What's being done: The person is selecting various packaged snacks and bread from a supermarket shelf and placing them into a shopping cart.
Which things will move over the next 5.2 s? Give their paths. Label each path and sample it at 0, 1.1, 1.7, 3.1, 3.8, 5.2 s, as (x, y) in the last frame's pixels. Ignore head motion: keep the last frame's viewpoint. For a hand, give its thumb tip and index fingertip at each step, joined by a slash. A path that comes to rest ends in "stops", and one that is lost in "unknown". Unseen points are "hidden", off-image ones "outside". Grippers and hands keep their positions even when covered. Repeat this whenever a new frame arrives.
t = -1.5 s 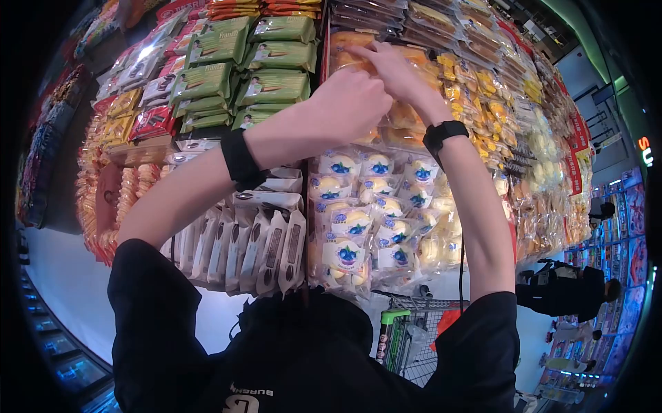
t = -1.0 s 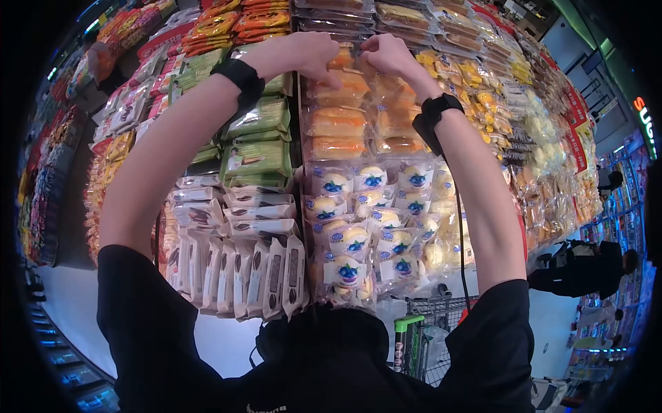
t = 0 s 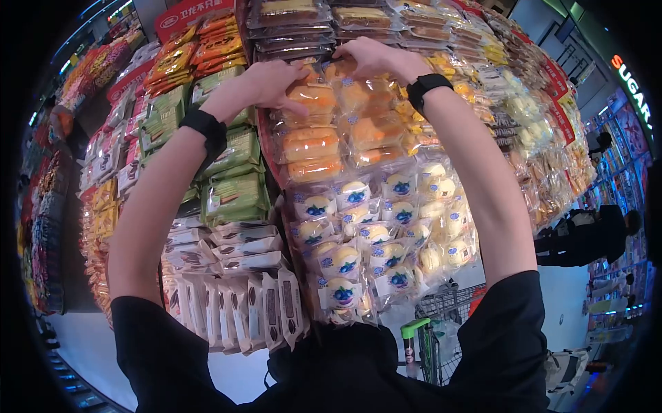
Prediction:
left hand: (304, 118)/(304, 70) (311, 106)/(304, 71) (309, 106)/(306, 72) (311, 99)/(299, 80) (319, 104)/(303, 82) (341, 65)/(328, 50)
right hand: (349, 79)/(337, 55) (363, 95)/(351, 67) (361, 96)/(342, 77) (371, 144)/(359, 121) (431, 324)/(441, 320) (477, 274)/(488, 270)

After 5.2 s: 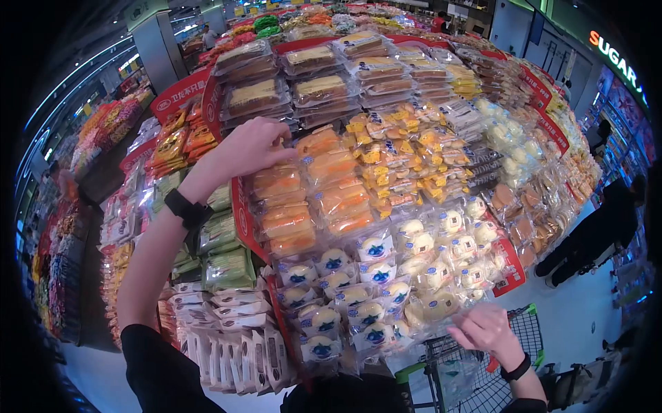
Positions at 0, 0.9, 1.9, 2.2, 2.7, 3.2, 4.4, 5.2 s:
clear-wrapped thick toast slice: (244, 56) (248, 53) (346, 206) (350, 209) (347, 218) (332, 207) (323, 78) (333, 80)
left hand: (293, 152)/(282, 138) (235, 51)/(241, 44) (325, 247)/(315, 188) (310, 241)/(310, 202) (301, 245)/(311, 218) (289, 241)/(309, 232) (313, 88)/(303, 72) (304, 124)/(289, 90)
right hand: (447, 326)/(459, 322) (334, 134)/(337, 117) (370, 223)/(371, 189) (367, 236)/(374, 198) (361, 223)/(368, 183) (353, 214)/(346, 192) (327, 82)/(326, 75) (283, 63)/(287, 51)

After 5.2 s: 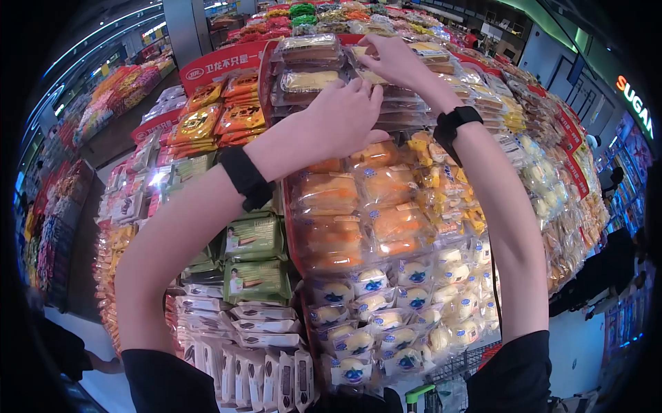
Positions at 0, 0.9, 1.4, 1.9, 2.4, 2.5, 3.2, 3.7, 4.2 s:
clear-wrapped thick toast slice: (308, 46) (323, 43) (370, 129) (412, 299) (397, 326) (393, 329) (417, 345) (398, 365) (394, 374)
left hand: (382, 135)/(369, 91) (334, 81)/(316, 77) (354, 103)/(357, 105) (403, 314)/(394, 296) (362, 339)/(364, 316) (372, 338)/(368, 317) (362, 322)/(358, 285) (386, 370)/(388, 338) (359, 369)/(386, 354)
right hand: (358, 57)/(361, 45) (357, 21)/(366, 26) (443, 143)/(440, 125) (437, 294)/(429, 273) (410, 339)/(421, 312) (417, 326)/(421, 302) (427, 348)/(440, 324) (412, 371)/(421, 328) (410, 366)/(418, 350)

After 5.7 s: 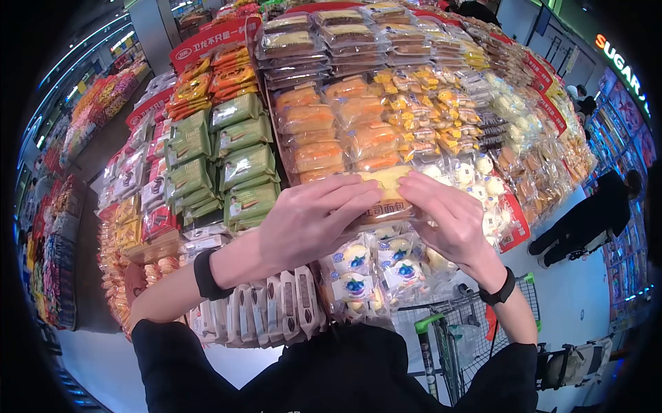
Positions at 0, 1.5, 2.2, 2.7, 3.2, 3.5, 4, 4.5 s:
clear-wrapped thick toast slice: (381, 193) (285, 34) stops
wire shopping cart with green trim: (472, 332) (472, 332) (472, 332) (472, 332) (506, 337) (508, 336) (516, 328) (523, 304)
left hand: (353, 227)/(379, 189) (282, 41)/(284, 31) (328, 98)/(326, 84) (368, 330)/(386, 307) (447, 357)/(451, 352) (448, 366)/(435, 360) (464, 345)/(455, 339) (484, 320)/(477, 316)
right hand: (418, 208)/(406, 187) (297, 39)/(289, 29) (432, 163)/(431, 137) (445, 354)/(452, 346) (440, 406)/(446, 397) outside/(451, 402) (461, 402)/(463, 391) (479, 380)/(481, 369)

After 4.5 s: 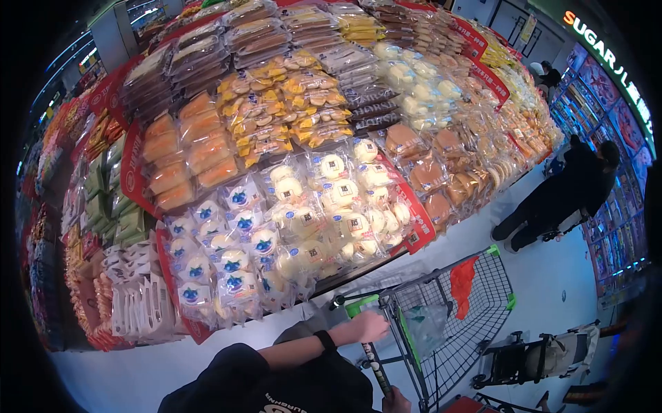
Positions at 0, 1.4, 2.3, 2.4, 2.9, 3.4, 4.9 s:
wire shopping cart with green trim: (445, 315) (469, 269) (472, 271) (472, 269) (472, 266) (470, 261) (481, 302)
clear plastic bag with green logo: (425, 326) (425, 326) (425, 326) (425, 326) (452, 279) (452, 274) (479, 276)
left hand: (387, 334)/(380, 328) (421, 284)/(414, 284) (424, 284)/(417, 282) (423, 283)/(416, 281) (427, 276)/(421, 275) (425, 276)/(421, 274) (451, 261)/(452, 248)
right hand: (387, 399)/(391, 387) (431, 354)/(433, 343) (436, 351)/(436, 339) (439, 351)/(436, 340) (457, 281)/(459, 283) (447, 278)/(447, 281) (517, 269)/(516, 267)

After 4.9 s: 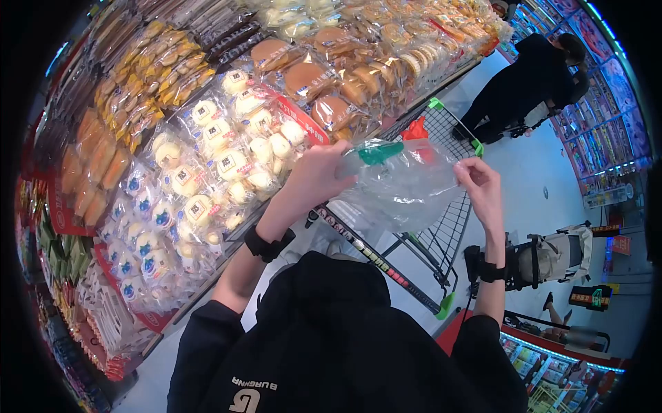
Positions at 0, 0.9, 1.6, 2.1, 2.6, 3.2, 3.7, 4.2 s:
clear plastic bag with green logo: (401, 184) (473, 101) (417, 179) (399, 213) (459, 172) (432, 163) (420, 170) (406, 199)
left hand: (353, 173)/(350, 156) (398, 146)/(426, 134) (354, 208)/(374, 204) (356, 229)/(381, 223) (399, 173)/(399, 157) (396, 141)/(401, 148) (394, 210)/(388, 165) (392, 198)/(392, 182)
right hand: (458, 168)/(457, 165) (489, 194)/(474, 171) (463, 238)/(446, 229) (427, 243)/(425, 220) (500, 196)/(488, 199) (475, 188)/(464, 179) (469, 187)/(465, 183) (454, 191)/(442, 188)

